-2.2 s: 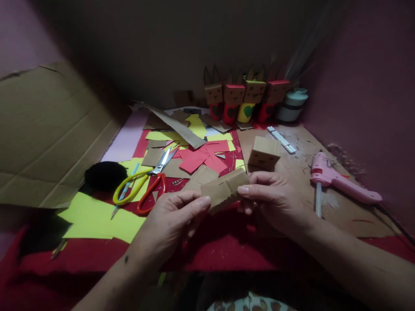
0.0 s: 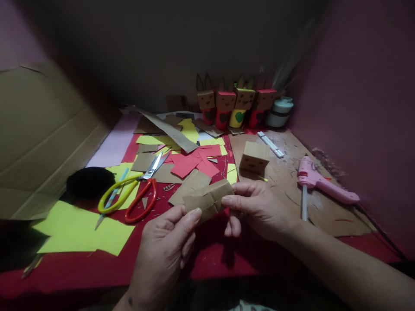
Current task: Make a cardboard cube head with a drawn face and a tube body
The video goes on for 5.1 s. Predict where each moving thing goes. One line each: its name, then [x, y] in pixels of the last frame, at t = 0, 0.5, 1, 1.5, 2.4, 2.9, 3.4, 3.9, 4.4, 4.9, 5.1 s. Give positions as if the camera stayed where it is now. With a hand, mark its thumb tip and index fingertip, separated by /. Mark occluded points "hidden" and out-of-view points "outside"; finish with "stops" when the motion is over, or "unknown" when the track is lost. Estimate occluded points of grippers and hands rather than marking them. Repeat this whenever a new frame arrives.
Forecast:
rolled brown cardboard piece: [208, 200] [206, 198] [210, 193] [214, 199] [213, 194] [217, 195] [218, 190] [223, 190] [217, 197] [221, 207] [222, 198]
left hand: [206, 207]/[196, 224] [204, 208]/[196, 220] [207, 209]/[196, 230] [202, 206]/[199, 251] [210, 210]/[211, 216] [207, 208]/[207, 206] [213, 204]/[217, 206] [201, 215]/[199, 212] [204, 197]/[194, 215] [226, 221]/[217, 216] [227, 211]/[224, 208]
right hand: [219, 200]/[211, 203] [218, 200]/[211, 199] [216, 204]/[214, 194] [220, 201]/[219, 194] [220, 207]/[217, 200] [223, 209]/[222, 197] [223, 205]/[220, 190] [227, 202]/[225, 199] [228, 205]/[222, 226] [217, 222]/[227, 243] [225, 215]/[233, 240]

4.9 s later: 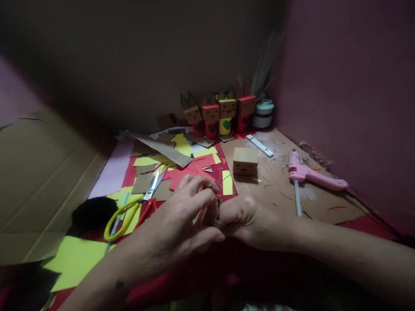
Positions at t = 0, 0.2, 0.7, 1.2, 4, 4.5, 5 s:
rolled brown cardboard piece: [217, 216] [217, 208] [215, 189] [214, 192] [233, 214] [219, 199] [219, 200]
left hand: [222, 229]/[213, 226] [222, 220]/[218, 218] [208, 207]/[210, 170] [207, 202]/[200, 189] [227, 231]/[226, 214] [220, 212]/[227, 207] [224, 208]/[219, 202]
right hand: [215, 231]/[227, 250] [222, 223]/[231, 246] [223, 194]/[218, 184] [219, 195]/[216, 189] unknown

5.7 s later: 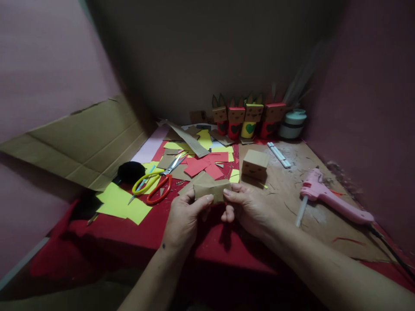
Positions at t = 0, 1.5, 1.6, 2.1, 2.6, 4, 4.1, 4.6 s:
rolled brown cardboard piece: [213, 192] [208, 194] [208, 195] [207, 195] [202, 197] [212, 181] [214, 175] [222, 170]
left hand: [214, 195]/[210, 199] [208, 200]/[207, 195] [208, 202]/[207, 193] [207, 202]/[206, 188] [203, 211]/[201, 195] [206, 182]/[206, 197] [209, 180]/[210, 188] [215, 169]/[223, 175]
right hand: [220, 192]/[218, 194] [223, 184]/[213, 194] [222, 186]/[213, 196] [221, 189]/[217, 202] [219, 194]/[219, 204] [303, 187]/[290, 171] [326, 192]/[319, 173] [324, 192]/[324, 176]

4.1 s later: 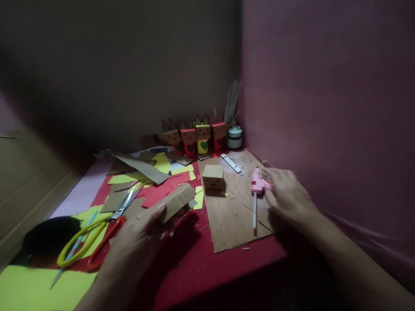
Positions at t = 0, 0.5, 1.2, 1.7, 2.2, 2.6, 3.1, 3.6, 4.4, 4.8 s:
rolled brown cardboard piece: [175, 203] [183, 195] [186, 198] [183, 198] [177, 201] [181, 203] [186, 202] [187, 207] stops
pink hot glue gun: [261, 183] [262, 180] [224, 238] [231, 235] [247, 214] [242, 214] stops
left hand: [170, 209]/[173, 218] [176, 196]/[185, 199] [176, 204]/[187, 209] [173, 199]/[180, 209] [163, 196]/[170, 190] [167, 201]/[177, 192] [173, 203]/[175, 200] [174, 206]/[167, 203] [179, 206]/[179, 202] [178, 205]/[176, 206]
right hand: [265, 186]/[258, 173] [265, 187]/[262, 174] [216, 246]/[199, 232] [222, 244]/[205, 231] [236, 231]/[223, 219] [233, 230]/[220, 209] [231, 229]/[225, 230] [232, 230]/[226, 229] [235, 232]/[230, 234] [230, 230]/[219, 212]

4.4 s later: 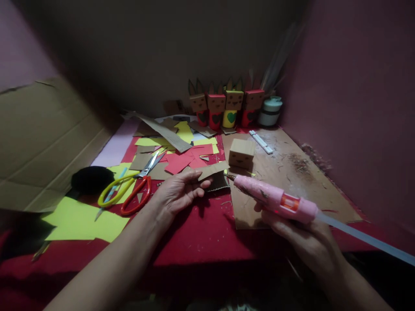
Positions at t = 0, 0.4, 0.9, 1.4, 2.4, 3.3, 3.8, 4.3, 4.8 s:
rolled brown cardboard piece: [213, 176] [214, 177] [212, 177] [210, 165] [215, 175] stops
pink hot glue gun: [279, 200] [280, 198] [282, 197] [296, 212] [254, 215] [252, 214] [260, 212] [266, 210] [271, 209]
left hand: [201, 175]/[202, 172] [200, 174]/[199, 175] [201, 199]/[208, 182] [202, 179]/[208, 177] [209, 190]/[222, 181] [214, 187]/[222, 188] [215, 185]/[221, 183] [214, 183]/[219, 179] [214, 183]/[218, 179]
right hand: [266, 213]/[259, 215] [263, 211]/[250, 189] [265, 205]/[253, 187] [270, 224]/[261, 208] [241, 222]/[226, 202] [240, 221]/[223, 200] [248, 216]/[229, 196] [252, 216]/[237, 194] [259, 216]/[242, 200]

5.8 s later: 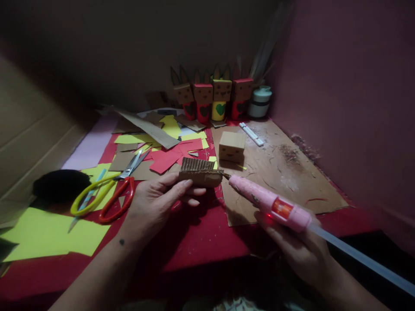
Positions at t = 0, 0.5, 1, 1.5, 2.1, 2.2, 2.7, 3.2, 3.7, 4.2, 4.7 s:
rolled brown cardboard piece: [200, 173] [196, 172] [195, 172] [213, 179] [212, 192] [212, 194] [209, 199] [209, 200] [209, 201] [209, 194] [211, 191]
pink hot glue gun: [273, 204] [291, 198] [291, 165] [293, 169] stops
left hand: [198, 178]/[202, 175] [194, 175]/[199, 172] [191, 176]/[196, 172] [197, 194]/[207, 195] [200, 189]/[200, 181] [200, 189]/[197, 180] [203, 191]/[199, 178] [204, 191]/[198, 177] [204, 181]/[204, 192] [201, 184]/[196, 186] [200, 182]/[195, 185]
right hand: [258, 213]/[241, 187] [277, 204]/[263, 181] [300, 174]/[292, 159] [245, 175]/[240, 162] [232, 195]/[205, 172] [233, 196]/[204, 176] [232, 203]/[200, 180] [228, 204]/[200, 181] [228, 210]/[202, 186] [241, 197]/[217, 179] [227, 187]/[234, 195]

